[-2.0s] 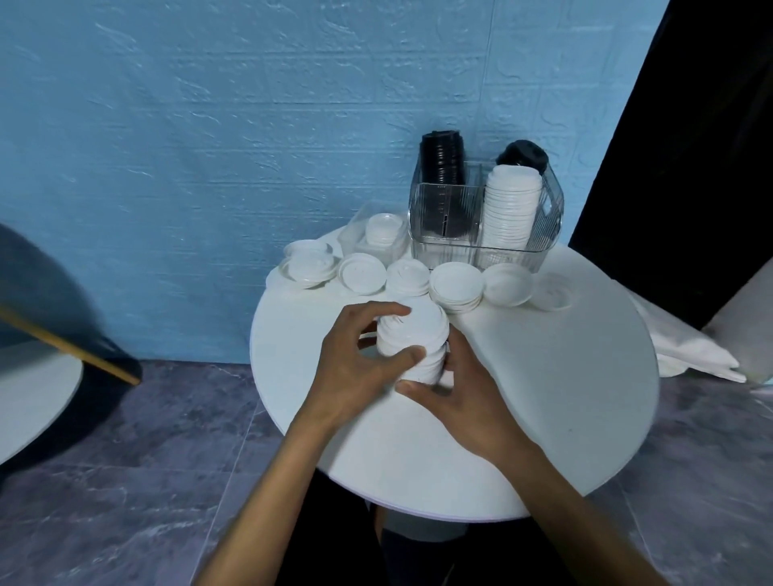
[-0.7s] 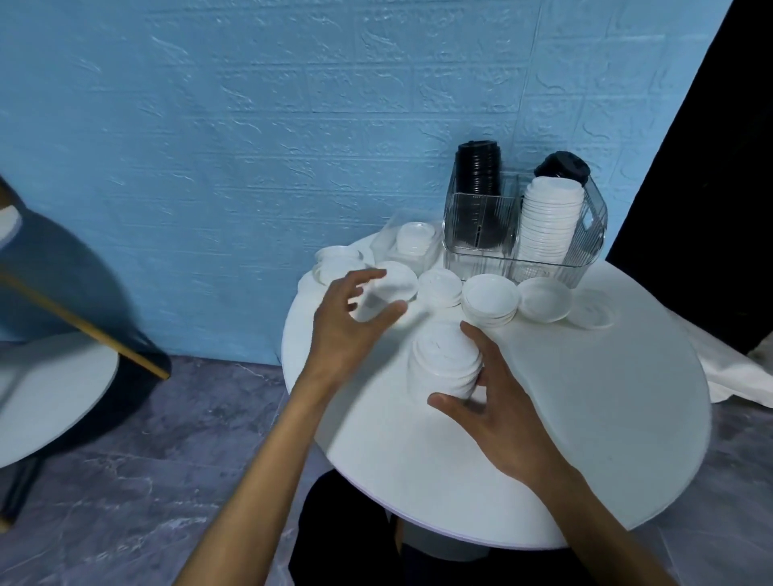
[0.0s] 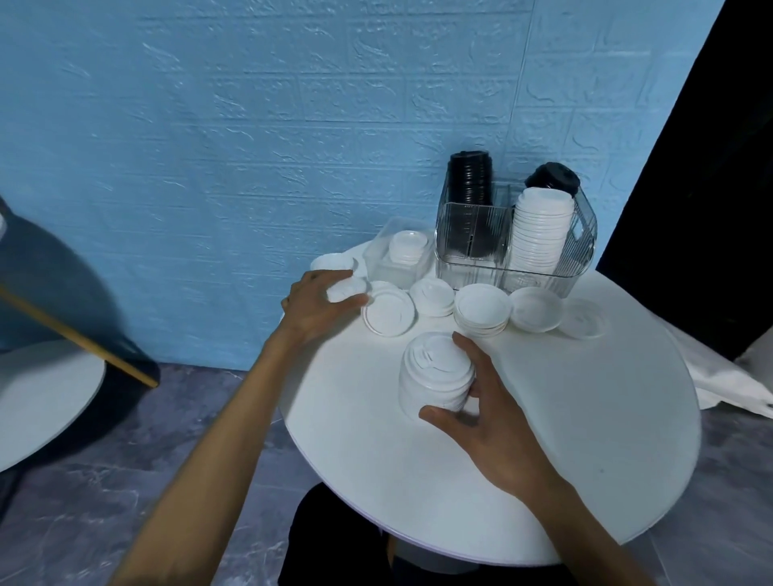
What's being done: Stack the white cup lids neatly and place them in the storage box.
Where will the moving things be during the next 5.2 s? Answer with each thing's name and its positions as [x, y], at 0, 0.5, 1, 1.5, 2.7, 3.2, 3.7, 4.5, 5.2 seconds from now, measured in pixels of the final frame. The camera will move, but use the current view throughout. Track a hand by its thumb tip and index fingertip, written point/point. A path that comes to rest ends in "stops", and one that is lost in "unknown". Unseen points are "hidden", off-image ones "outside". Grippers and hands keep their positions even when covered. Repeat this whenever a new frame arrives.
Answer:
tall stack of white cup lids: [436, 375] [449, 381] [452, 382] [460, 391] [453, 379] [454, 382] [458, 386] [460, 379] [491, 383]
white cup lid: [347, 289] [380, 344] [388, 343] [458, 366] hidden hidden hidden hidden hidden
white cup lid: hidden hidden [402, 374] [402, 374] [402, 371] [422, 332] [472, 362] [471, 356] hidden
white cup lid: [389, 313] [435, 334] [435, 334] [435, 334] [435, 334] hidden hidden hidden [448, 344]
left hand: [373, 296]/[352, 272] [408, 367]/[391, 323] [410, 365]/[387, 313] [475, 392]/[464, 346] [410, 398]/[402, 328] [422, 336]/[403, 293] [457, 345]/[456, 329] [465, 352]/[464, 336] [464, 368]/[467, 334]
right hand: [421, 415]/[452, 341] [432, 423]/[465, 347] [435, 423]/[469, 348] [437, 423]/[487, 334] [435, 419]/[471, 346] [435, 420]/[470, 347] [433, 421]/[484, 338] [434, 416]/[473, 343] [475, 424]/[513, 348]

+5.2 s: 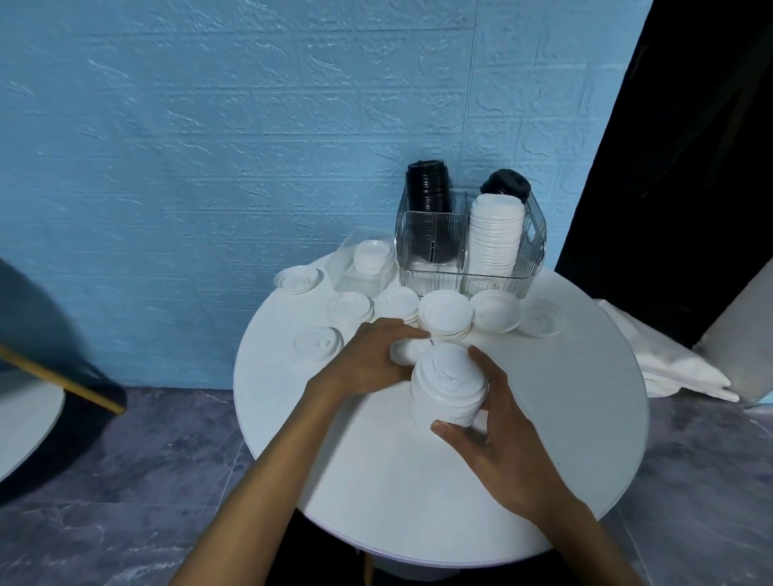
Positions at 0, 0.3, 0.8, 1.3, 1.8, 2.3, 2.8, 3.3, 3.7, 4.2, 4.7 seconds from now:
tall stack of white cup lids: [448, 387] [450, 386] [456, 394] [442, 386] [441, 385] [437, 385] [418, 382] [429, 394] [428, 383] [427, 385] [418, 364]
white cup lid: [411, 350] [402, 333] [434, 348] [433, 345] [431, 360] [429, 364] hidden hidden hidden hidden hidden
white cup lid: [318, 344] [318, 344] [318, 344] [318, 344] [318, 344] [318, 344] [319, 343] [423, 362] [422, 362] hidden hidden
left hand: [425, 373]/[429, 339] [408, 343]/[408, 330] [456, 349]/[443, 319] [446, 350]/[437, 310] [449, 357]/[442, 340] [448, 354]/[440, 333] [345, 350]/[321, 324] [451, 389]/[441, 337] [445, 368]/[445, 347] [420, 358]/[422, 321] [418, 339]/[424, 336]
right hand: [435, 428]/[467, 351] [435, 429]/[470, 353] [433, 428]/[467, 351] [416, 417]/[470, 335] [414, 423]/[453, 348] [416, 429]/[452, 353] [399, 428]/[437, 353] [405, 422]/[444, 345] [403, 425]/[442, 341] [442, 371]/[433, 343] [444, 353]/[422, 342]

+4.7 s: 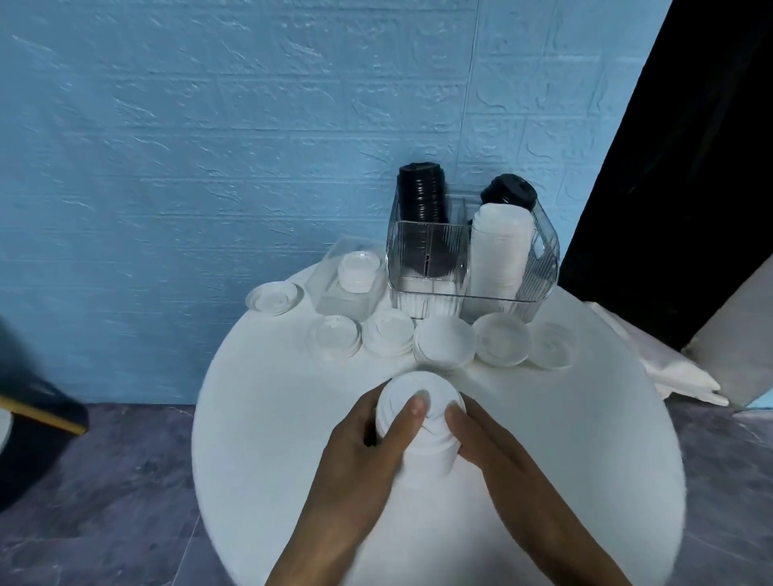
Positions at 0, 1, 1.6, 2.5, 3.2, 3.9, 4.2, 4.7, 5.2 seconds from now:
tall stack of white cup lids: [419, 425] [423, 71] [431, 216] [433, 246] [430, 271] [431, 276] [432, 277] [432, 261] [426, 272]
left hand: [421, 398]/[425, 386] [404, 9]/[411, 29] [432, 127]/[424, 175] [423, 208]/[425, 221] [419, 235]/[412, 230] [415, 258]/[411, 239] [425, 252]/[413, 241] [434, 209]/[411, 228] [401, 126]/[401, 143]
right hand: [452, 411]/[424, 395] outside [456, 178]/[442, 163] [445, 212]/[436, 216] [436, 235]/[435, 270] [436, 256]/[451, 254] [436, 244]/[445, 255] [448, 211]/[446, 239] [450, 130]/[434, 161]

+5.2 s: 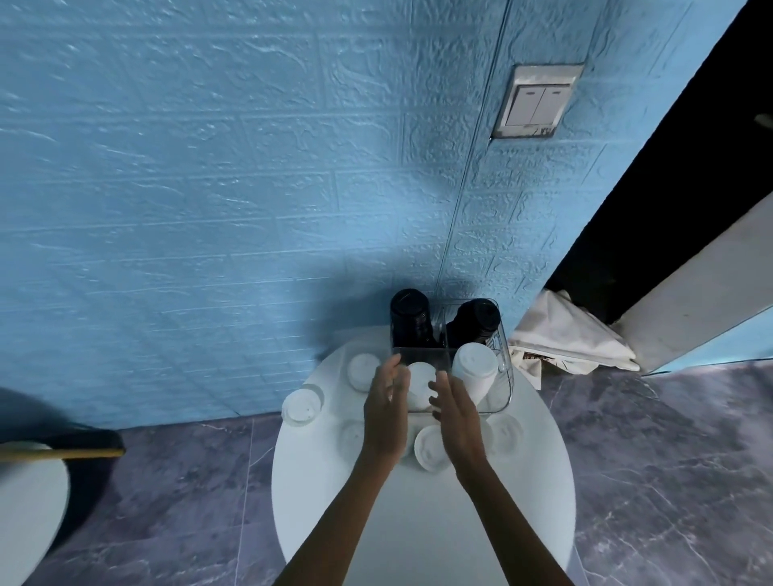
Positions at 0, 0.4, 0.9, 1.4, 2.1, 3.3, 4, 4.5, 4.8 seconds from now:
white cup lid: [302, 406] [302, 406] [302, 406] [302, 406] [306, 405] [343, 496] [383, 509] [386, 522] [397, 524]
small bunch of white cup lids: [351, 440] [351, 440] [351, 440] [351, 440] [351, 440] [368, 460] [410, 503] [417, 493] [403, 526]
left hand: [408, 370]/[404, 353] [416, 467]/[409, 449] [419, 478]/[415, 456] [421, 539]/[422, 524] [317, 438]/[314, 427] [367, 546]/[349, 535] [398, 561]/[385, 538] [402, 578]/[386, 535] [419, 583]/[397, 520]
right hand: [442, 371]/[429, 376] [445, 454]/[438, 447] [428, 483]/[421, 476] [434, 549]/[431, 553] [399, 491]/[398, 493] [370, 495]/[364, 472] [415, 555]/[407, 513] [417, 533]/[419, 504] [407, 569]/[402, 532]

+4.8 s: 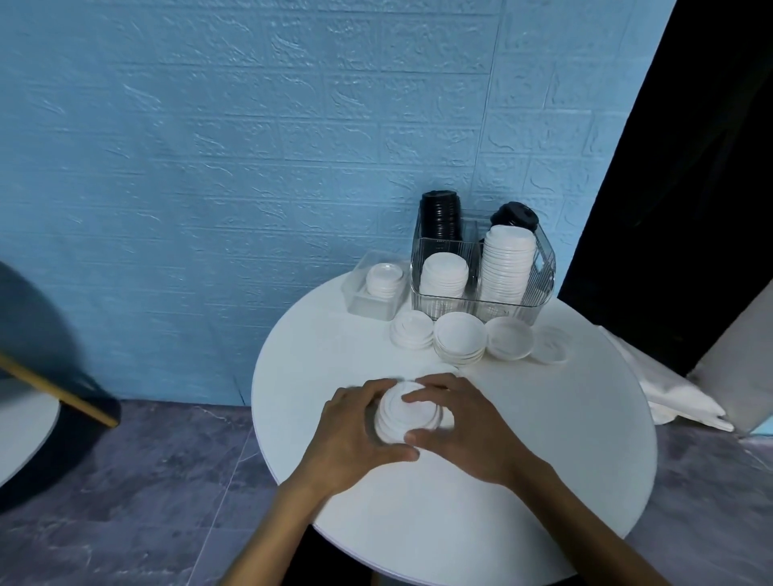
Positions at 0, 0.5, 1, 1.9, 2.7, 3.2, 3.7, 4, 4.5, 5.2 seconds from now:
short stack of white cup lids: [460, 337] [460, 337] [460, 337] [460, 337] [449, 350] [448, 360] [408, 389] [400, 402] [398, 409] [398, 408]
left hand: [421, 459]/[400, 380] [418, 459]/[410, 414] [410, 462]/[404, 415] [413, 454]/[406, 404] [413, 450]/[403, 403] [414, 450]/[406, 404] [410, 445]/[387, 369] [408, 446]/[390, 377] [411, 449]/[394, 379] [413, 432]/[391, 382]
right hand: [407, 437]/[405, 399] [429, 408]/[428, 393] [439, 410]/[449, 389] [430, 381]/[433, 365] [433, 365]/[451, 328] [432, 378]/[436, 337] [414, 368]/[409, 369] [408, 381]/[401, 382] [401, 388]/[408, 387] [412, 356]/[415, 356]

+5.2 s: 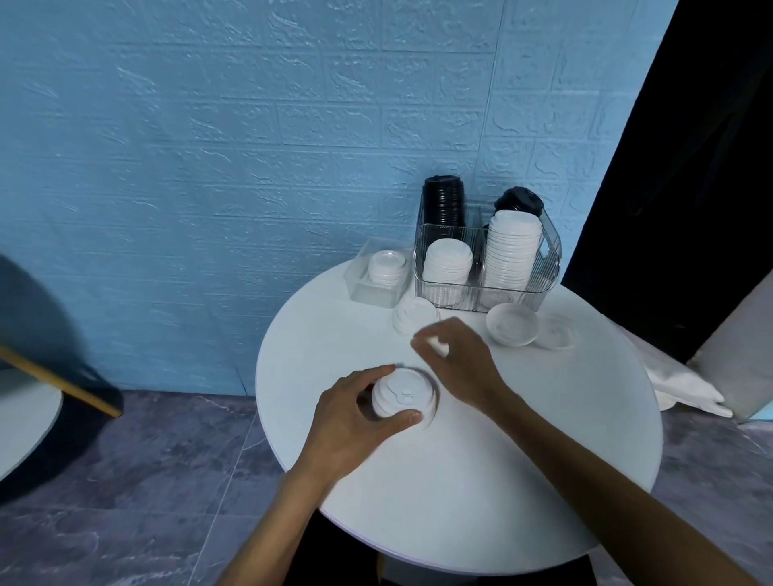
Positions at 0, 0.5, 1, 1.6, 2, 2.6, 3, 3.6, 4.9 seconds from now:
short stack of white cup lids: [403, 395] [403, 395] [398, 400] [398, 400] [399, 400] [403, 399] [428, 393] [446, 385] [449, 383]
small bunch of white cup lids: [415, 315] [411, 322] [405, 355] [400, 377] [401, 380] [403, 383] [428, 377] [447, 368] hidden
white cup lid: [512, 324] [512, 324] [512, 324] [512, 324] [512, 324] [512, 324] [514, 326] [488, 341] [453, 365]
left hand: [419, 418]/[397, 369] [419, 417]/[398, 369] [416, 418]/[391, 375] [415, 420]/[392, 359] [411, 416]/[388, 354] [409, 421]/[399, 367] [436, 412]/[425, 358] [459, 404]/[444, 348] [447, 384]/[440, 345]
right hand: [416, 344]/[419, 343] [397, 338]/[411, 313] [399, 384]/[410, 347] [400, 399]/[399, 374] [399, 406]/[401, 379] [471, 351]/[480, 326] [498, 347]/[518, 319] [497, 339]/[497, 354] [500, 327]/[507, 330]

